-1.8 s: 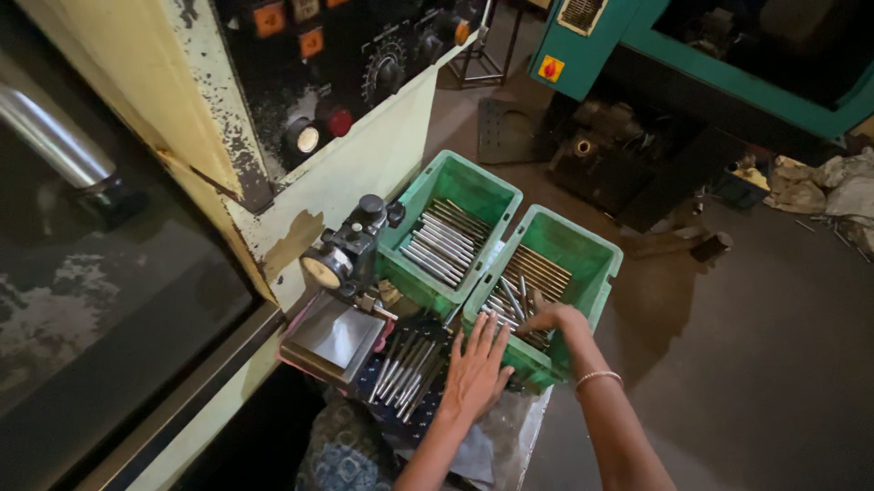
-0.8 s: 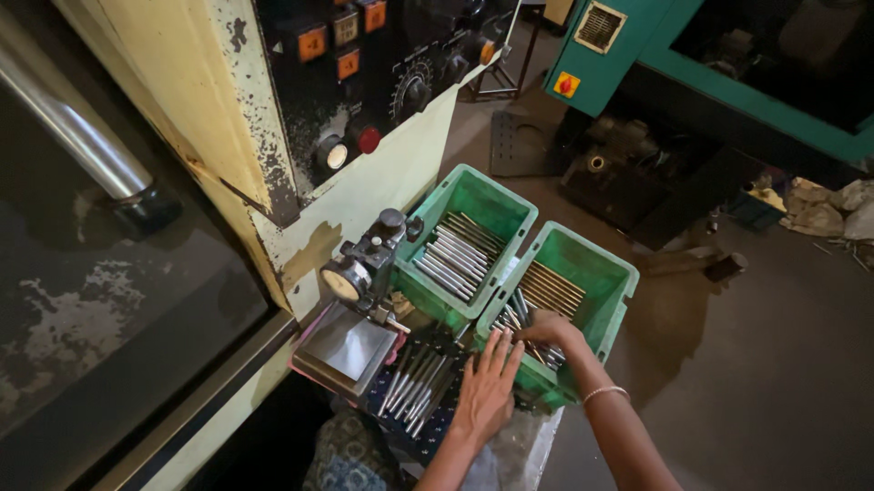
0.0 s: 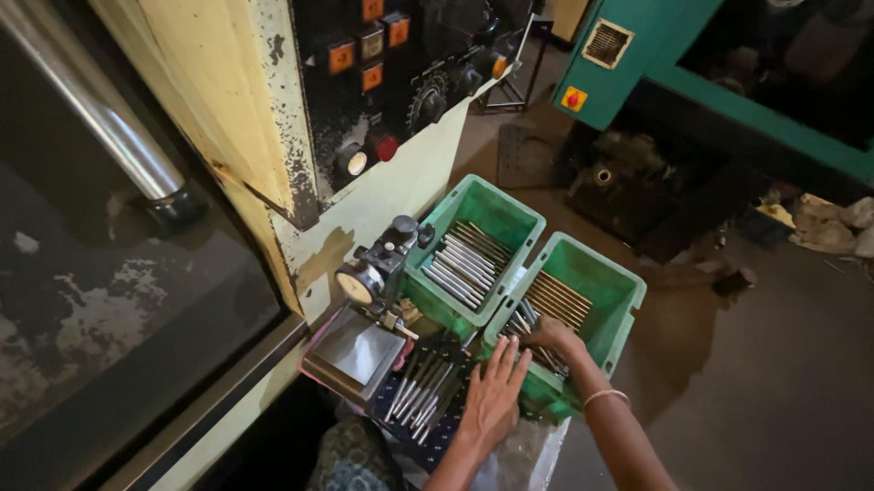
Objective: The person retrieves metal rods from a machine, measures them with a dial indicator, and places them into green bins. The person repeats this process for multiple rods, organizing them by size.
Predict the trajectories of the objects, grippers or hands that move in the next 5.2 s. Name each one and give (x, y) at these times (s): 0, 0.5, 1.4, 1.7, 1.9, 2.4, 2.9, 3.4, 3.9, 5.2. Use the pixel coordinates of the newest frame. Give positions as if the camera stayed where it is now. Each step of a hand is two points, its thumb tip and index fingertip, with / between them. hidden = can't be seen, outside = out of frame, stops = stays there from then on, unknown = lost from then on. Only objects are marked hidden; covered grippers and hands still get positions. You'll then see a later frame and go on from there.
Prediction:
bunch of steel rods: (527, 319) (542, 301) (514, 318) (450, 393) (445, 406) (447, 405) (448, 414) (441, 417) (442, 418) (422, 427)
left hand: (508, 397)/(526, 348) (506, 393)/(527, 343) (508, 338)/(497, 314) (444, 372)/(450, 370) (427, 381)/(434, 379) (435, 382)/(440, 377) (435, 386)/(452, 394) (433, 387)/(443, 390) (424, 387)/(438, 386) (416, 402)/(425, 387)
right hand: (508, 338)/(532, 327) (524, 314)/(544, 305) (504, 345)/(512, 319) (449, 395)/(442, 379) (446, 392)/(440, 388) (450, 394)/(448, 384) (449, 404)/(450, 392) (441, 408)/(438, 397) (435, 411)/(434, 399) (431, 450)/(443, 429)

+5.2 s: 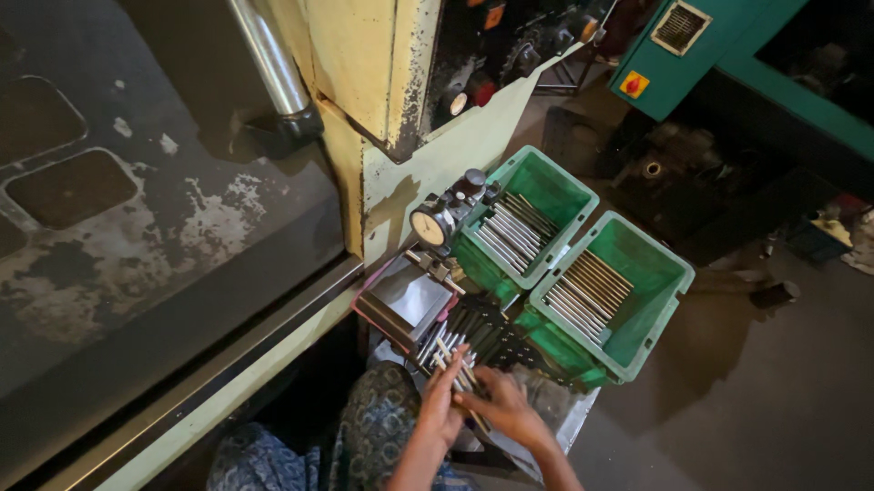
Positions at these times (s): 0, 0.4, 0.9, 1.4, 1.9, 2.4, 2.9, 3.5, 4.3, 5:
bunch of steel rods: (459, 378) (464, 360) (446, 347) (452, 352) hidden hidden hidden hidden hidden hidden
steel rod blank: hidden hidden hidden hidden (484, 378) (497, 371) (419, 323) (91, 161) (82, 165) (84, 167)
left hand: (457, 353)/(465, 343) (452, 343)/(463, 342) (471, 378)/(444, 347) (469, 377)/(427, 348) (477, 385)/(441, 349) (500, 388)/(475, 340) (312, 326)/(304, 289) outside outside outside
right hand: (464, 400)/(476, 384) (482, 376)/(479, 359) (461, 374)/(449, 342) (473, 350)/(479, 354) (479, 347)/(480, 373) (500, 352)/(496, 365) (422, 317)/(396, 304) (48, 155)/(25, 96) (49, 159)/(21, 109) (56, 154)/(18, 107)

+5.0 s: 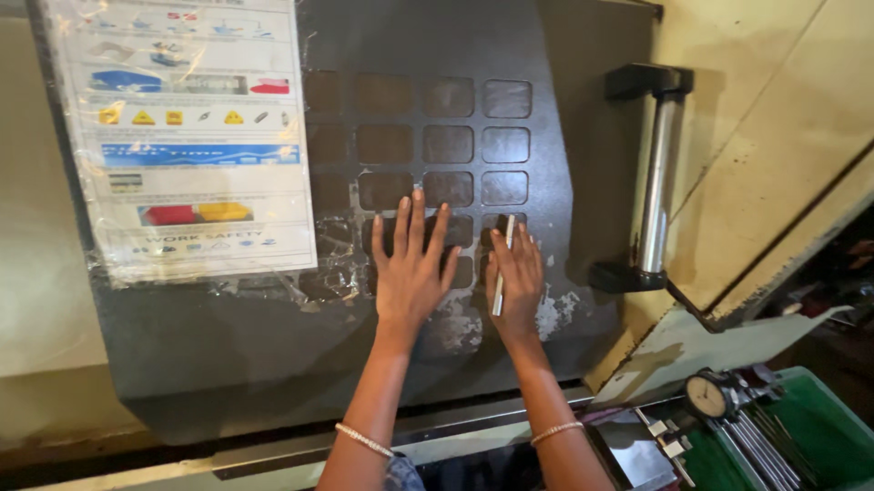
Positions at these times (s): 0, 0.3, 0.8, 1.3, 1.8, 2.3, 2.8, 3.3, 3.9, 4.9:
steel rod blank: (503, 266) (505, 267) (505, 275) (510, 275) (671, 387) (707, 333) (748, 286) (676, 267) (611, 237) (541, 181)
grey sliding machine door with handle: (385, 198) (385, 198) (385, 198) (385, 198) (385, 198) (371, 198) (355, 206) (341, 224) (408, 219) (390, 180)
left hand: (457, 247)/(443, 204) (457, 249)/(442, 204) (457, 248)/(442, 204) (457, 247)/(443, 202) (636, 217)/(613, 196) (663, 233)/(637, 228) (612, 238)/(586, 233) (556, 253)/(536, 252) (657, 258)/(639, 268) (545, 210)/(530, 210)
right hand: (493, 255)/(497, 230) (492, 256)/(496, 230) (491, 255)/(496, 230) (493, 255)/(499, 229) (644, 342)/(653, 326) (677, 316)/(677, 313) (660, 283)/(631, 294) (606, 245)/(592, 266) (575, 215)/(558, 226) (517, 185)/(511, 197)

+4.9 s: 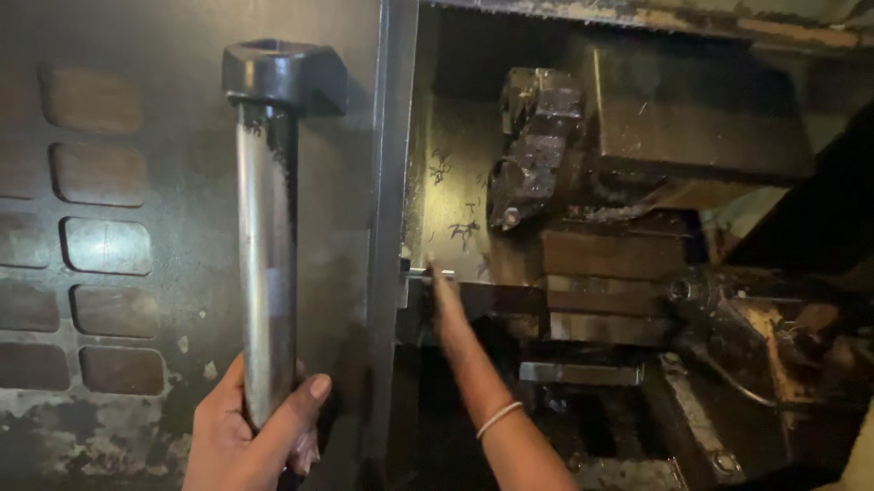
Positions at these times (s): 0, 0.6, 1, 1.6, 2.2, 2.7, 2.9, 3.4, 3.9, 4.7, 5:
steel rod blank: (434, 274) (403, 263) (398, 249) (384, 228) (377, 234) hidden hidden hidden hidden hidden hidden
machined steel rod: hidden (421, 268) (413, 254) (393, 220) (426, 324) (519, 344) (618, 368) (630, 352) (543, 421) (582, 479) (588, 478)
grey sliding machine door with handle: (137, 252) (184, 262) (183, 244) (203, 208) (209, 208) (325, 210) (367, 210) (405, 218) (404, 244) stops
left hand: (318, 386)/(298, 376) (323, 345)/(308, 339) (317, 321)/(307, 318) (327, 261)/(321, 266) (334, 260)/(331, 261) (455, 259)/(446, 262) (498, 265)/(488, 267) (579, 275)/(561, 260) (601, 272)/(583, 258) (623, 284)/(604, 267) (623, 284)/(604, 268)
right hand: (434, 258)/(432, 272) (419, 271)/(423, 272) (414, 257)/(419, 261) (401, 218)/(400, 224) (445, 314)/(445, 314) (579, 366)/(583, 368) (694, 376)/(700, 367) (703, 367)/(703, 358) (566, 463)/(565, 451) outside outside

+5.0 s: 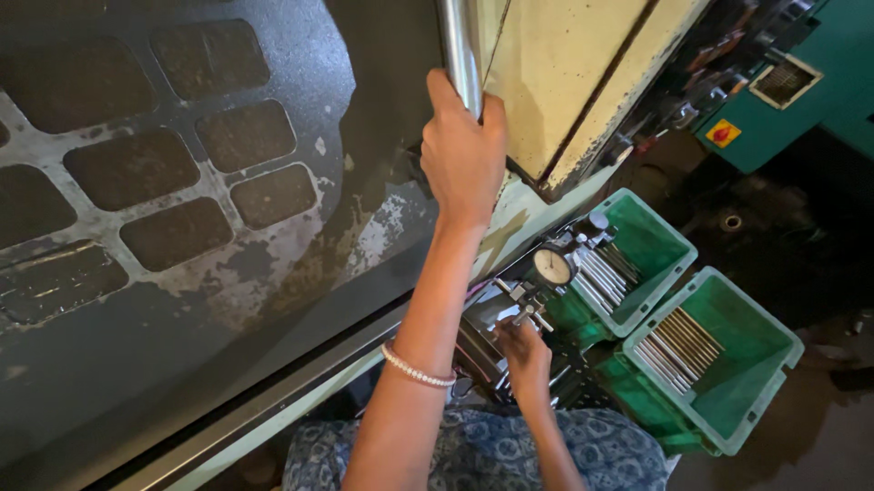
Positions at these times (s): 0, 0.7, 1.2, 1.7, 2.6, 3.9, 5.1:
machined steel rod: (520, 318) (526, 299) (523, 299) (516, 318) (520, 295) (541, 306) (480, 320)
grey sliding machine door with handle: (150, 180) (150, 181) (150, 178) (150, 178) (146, 176) (165, 168) (165, 168)
small metal snap gauge: (526, 300) (526, 300) (526, 300) (526, 300) hidden (506, 311) (459, 336)
left hand: (487, 96)/(456, 84) (485, 95)/(457, 87) (484, 95)/(452, 85) (479, 96)/(449, 84) (478, 96)/(449, 85) (520, 323)/(500, 290) (455, 312)/(459, 321)
right hand: (503, 335)/(504, 324) (508, 320)/(512, 303) (506, 321)/(510, 301) (496, 342)/(497, 327) (502, 319)/(505, 302) (532, 313)/(530, 315) (491, 333)/(486, 330)

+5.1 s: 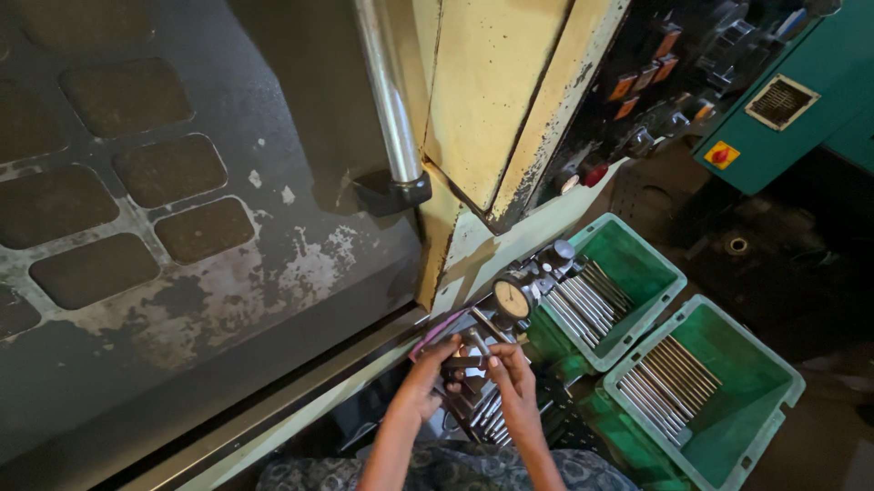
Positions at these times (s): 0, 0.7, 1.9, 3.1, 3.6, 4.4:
machined steel rod: (482, 346) (448, 335) (426, 412) (417, 351) (409, 358) (412, 378)
small metal snap gauge: (460, 363) (435, 354) (403, 326) (399, 376) (399, 380) (404, 385)
left hand: (456, 337)/(461, 347) (422, 324)/(432, 340) (382, 326)/(403, 320) (391, 349)/(406, 366) (400, 340)/(410, 363) (399, 351)/(414, 366)
right hand: (493, 360)/(488, 356) (461, 346)/(454, 336) (409, 394)/(414, 374) (432, 361)/(430, 351) (431, 365)/(422, 364) (399, 395)/(420, 402)

